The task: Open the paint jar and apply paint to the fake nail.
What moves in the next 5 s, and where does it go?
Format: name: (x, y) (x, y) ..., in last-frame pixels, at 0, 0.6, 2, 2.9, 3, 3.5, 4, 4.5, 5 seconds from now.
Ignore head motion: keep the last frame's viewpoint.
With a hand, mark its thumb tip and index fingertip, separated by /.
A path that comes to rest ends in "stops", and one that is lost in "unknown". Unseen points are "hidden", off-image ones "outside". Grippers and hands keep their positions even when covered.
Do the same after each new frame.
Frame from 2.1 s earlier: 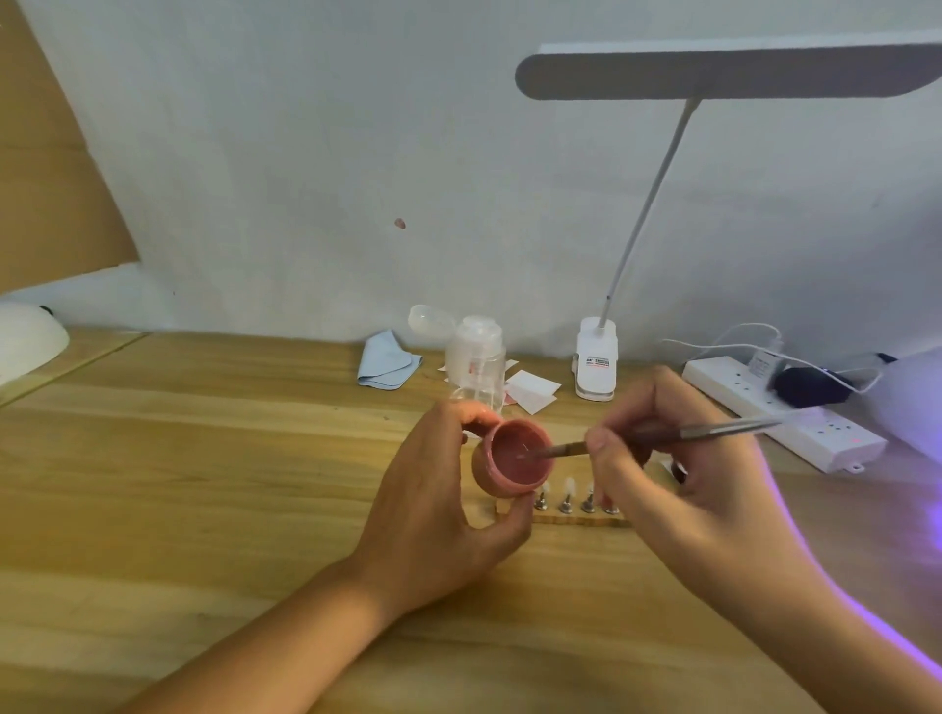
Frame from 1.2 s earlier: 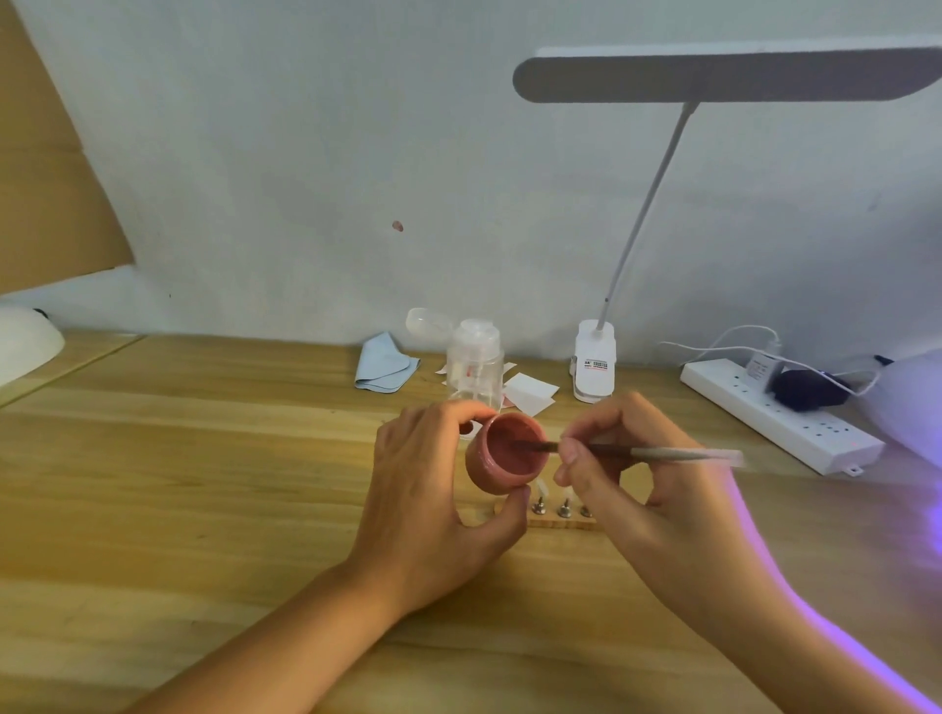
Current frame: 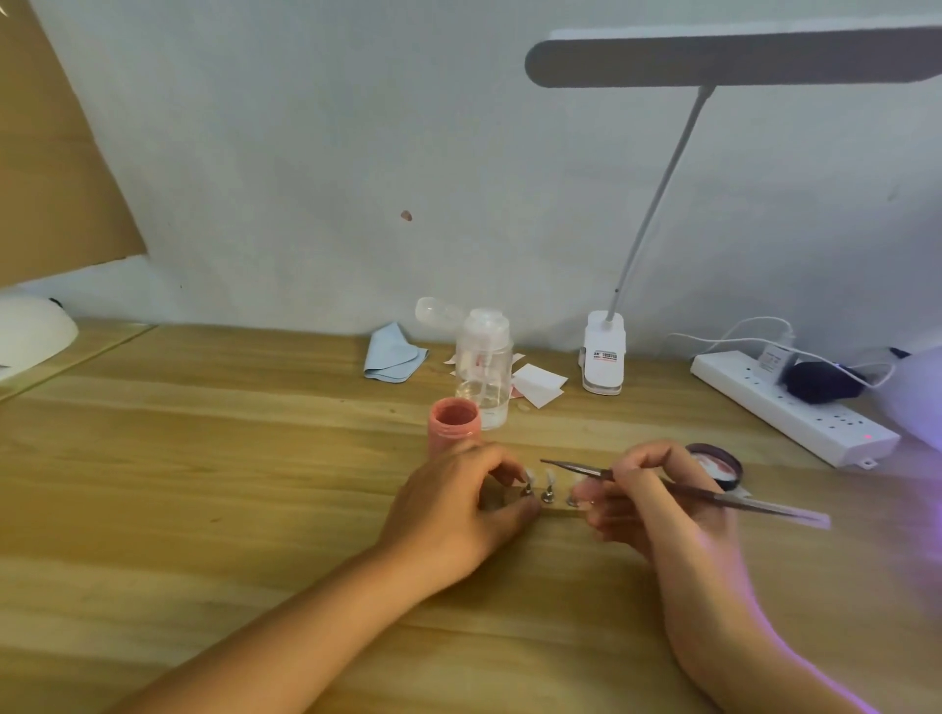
thin nail brush: (683, 490) (657, 530) (604, 409) (655, 537) (674, 540) (666, 542) (643, 535) (661, 542) (673, 552)
right hand: (607, 465)/(620, 480) (574, 508)/(585, 513) (564, 396)/(548, 398) (573, 512)/(586, 519) (589, 512)/(596, 514) (584, 515)/(591, 521) (569, 507)/(579, 509) (580, 510)/(589, 511) (592, 517)/(598, 519)

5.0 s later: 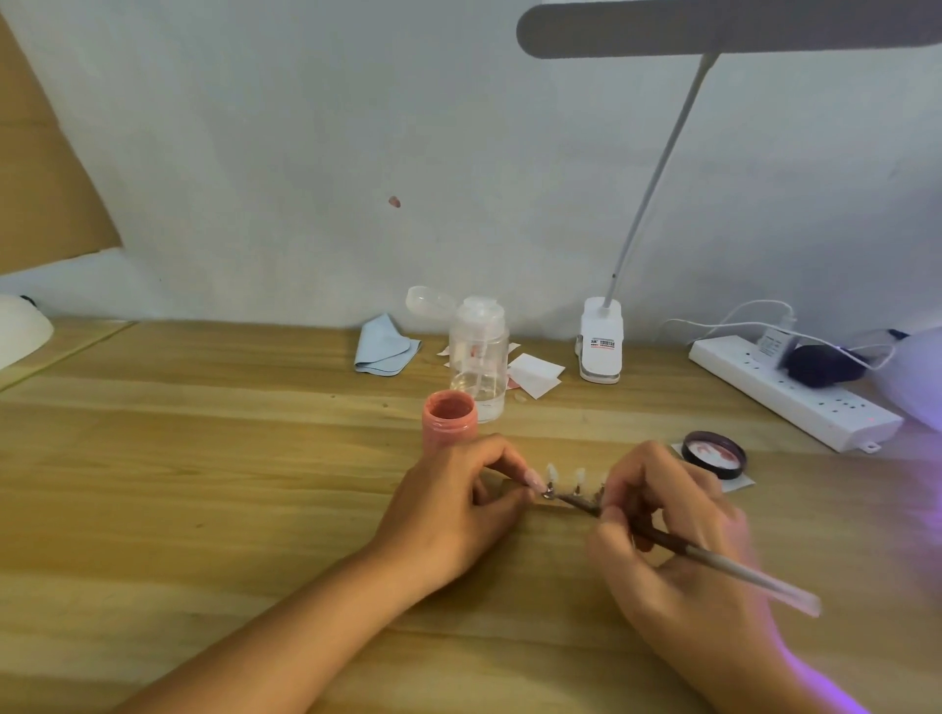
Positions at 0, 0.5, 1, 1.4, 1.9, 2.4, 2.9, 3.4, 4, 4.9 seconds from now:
thin nail brush: (684, 549) (682, 541) (678, 520) (666, 509) (681, 531) (677, 527) (663, 534) (678, 557) (666, 535) (677, 518)
right hand: (598, 514)/(604, 515) (588, 512)/(597, 515) (584, 493)/(605, 503) (582, 490)/(598, 497) (592, 508)/(605, 515) (588, 504)/(601, 511) (574, 517)/(589, 518) (586, 530)/(596, 525) (579, 513)/(597, 521) (582, 489)/(603, 503)

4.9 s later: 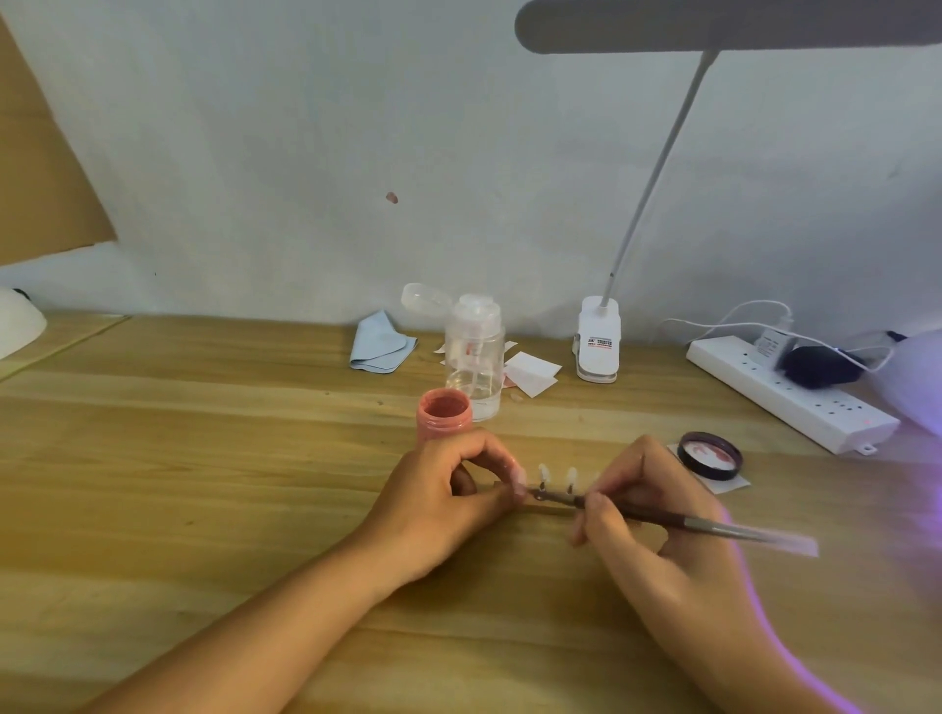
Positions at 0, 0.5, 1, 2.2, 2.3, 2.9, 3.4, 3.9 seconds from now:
thin nail brush: (671, 520) (680, 555) (683, 552) (660, 468) (602, 421) (502, 365) (671, 566) (651, 554)
left hand: (524, 493)/(524, 489) (525, 494)/(526, 484) (525, 496)/(529, 488) (524, 518)/(531, 485) (528, 521)/(527, 490) (537, 514)/(511, 505) (532, 514)/(530, 492) (533, 516)/(536, 494)
right hand: (576, 490)/(597, 504) (583, 521)/(589, 515) (587, 525)/(597, 522) (586, 454)/(596, 448) (543, 423)/(550, 422) (475, 373)/(477, 381) (584, 531)/(587, 525) (573, 524)/(581, 522)

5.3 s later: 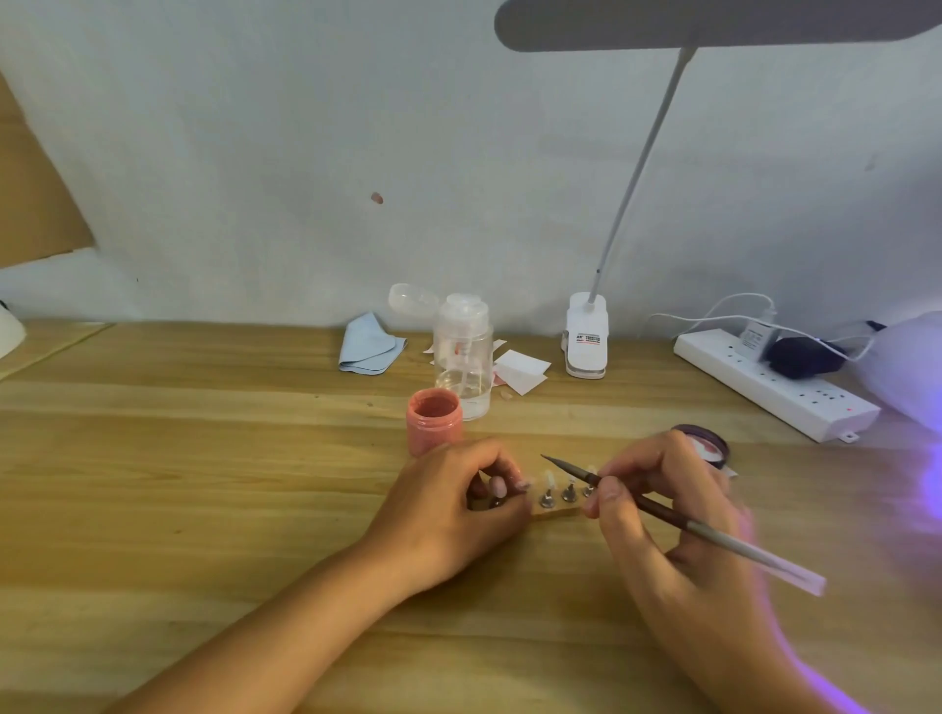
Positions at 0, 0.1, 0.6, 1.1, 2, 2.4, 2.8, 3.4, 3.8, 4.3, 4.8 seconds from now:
thin nail brush: (681, 521) (680, 521) (669, 536) (657, 543) (661, 546) (707, 545) (670, 503) (464, 366) (642, 450) (677, 508) (687, 511)
wooden stand with fake nails: (549, 501) (548, 501) (548, 502) (545, 497) (545, 494) (542, 491) (541, 490) (531, 491) (537, 483) stops
left hand: (530, 500)/(521, 496) (533, 501)/(520, 495) (536, 503)/(524, 497) (530, 509)/(523, 490) (528, 508)/(537, 475) (528, 505)/(539, 479) (525, 502)/(523, 473) (514, 503)/(504, 481) (507, 489)/(499, 488) (506, 497)/(512, 476) (507, 497)/(513, 480)
right hand: (600, 488)/(602, 490) (603, 490)/(600, 491) (590, 494)/(576, 479) (578, 514)/(574, 503) (577, 520)/(584, 521) (610, 513)/(618, 510) (573, 474)/(587, 469) (442, 377)/(451, 390) (576, 439)/(565, 433) (587, 498)/(600, 500) (595, 498)/(611, 511)

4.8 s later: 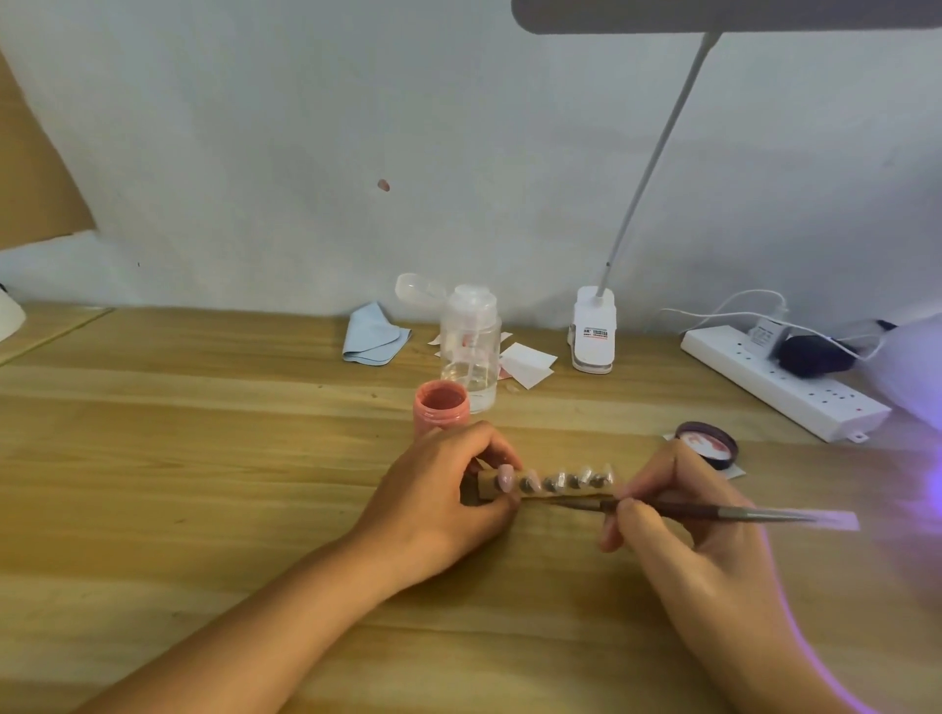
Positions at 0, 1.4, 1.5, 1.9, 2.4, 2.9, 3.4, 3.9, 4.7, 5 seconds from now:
thin nail brush: (701, 512) (684, 543) (669, 553) (698, 557) (675, 540) (652, 541) (647, 517) (642, 530) (690, 541) (685, 562)
left hand: (514, 493)/(520, 475) (515, 494)/(518, 479) (515, 494)/(517, 479) (516, 495)/(515, 479) (516, 488)/(518, 479) (516, 493)/(516, 476) (518, 494)/(515, 479) (516, 499)/(517, 482) (517, 521)/(516, 493) (517, 517)/(525, 484)
right hand: (605, 496)/(623, 510) (590, 525)/(595, 515) (579, 535)/(586, 526) (598, 533)/(602, 525) (584, 522)/(594, 520) (569, 522)/(575, 510) (566, 492)/(580, 506) (566, 510)/(575, 517) (586, 514)/(596, 504) (579, 524)/(579, 512)

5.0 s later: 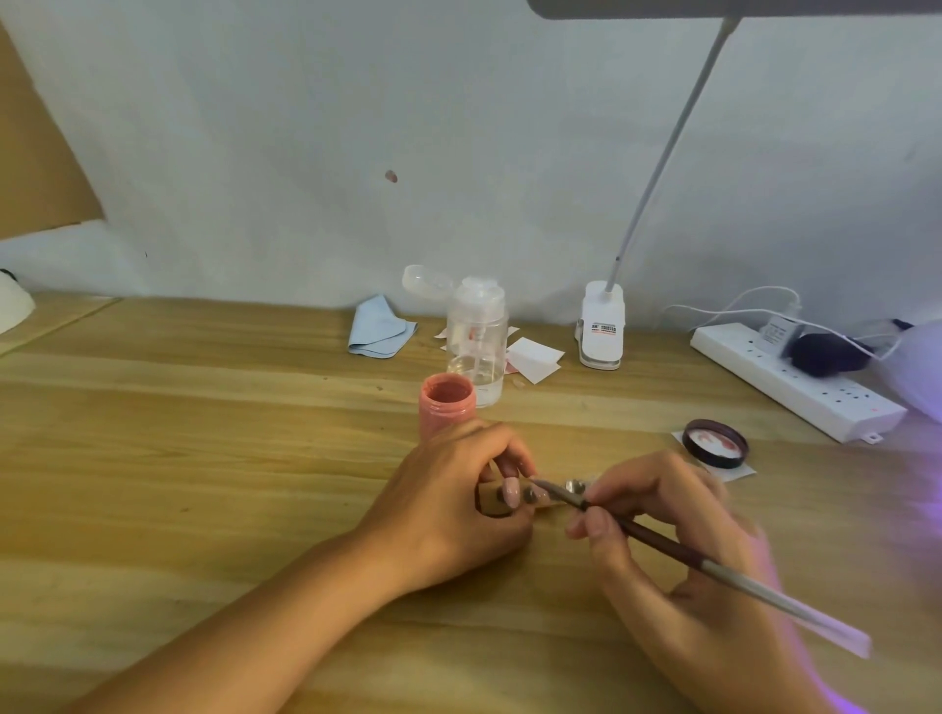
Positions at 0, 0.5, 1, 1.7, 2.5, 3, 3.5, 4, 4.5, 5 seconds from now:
thin nail brush: (696, 559) (658, 552) (757, 554) (651, 525) (645, 532) (635, 529) (531, 345) (559, 357) (680, 573) (681, 561)
wooden stand with fake nails: (551, 493) (547, 494) (550, 491) (569, 514) (568, 514) (563, 503) (541, 484) (533, 474) stops
left hand: (523, 511)/(531, 479) (530, 516)/(534, 481) (529, 507)/(534, 481) (548, 531)/(548, 496) (550, 531)/(549, 499) (540, 520)/(542, 491) (523, 499)/(521, 472) (510, 493)/(513, 472) stops
right hand: (587, 519)/(588, 507) (567, 527)/(564, 519) (656, 482)/(636, 457) (571, 522)/(585, 475) (574, 517)/(578, 479) (575, 533)/(580, 481) (491, 351)/(500, 353) (521, 350)/(510, 347) (581, 524)/(598, 511) (579, 512)/(592, 503)

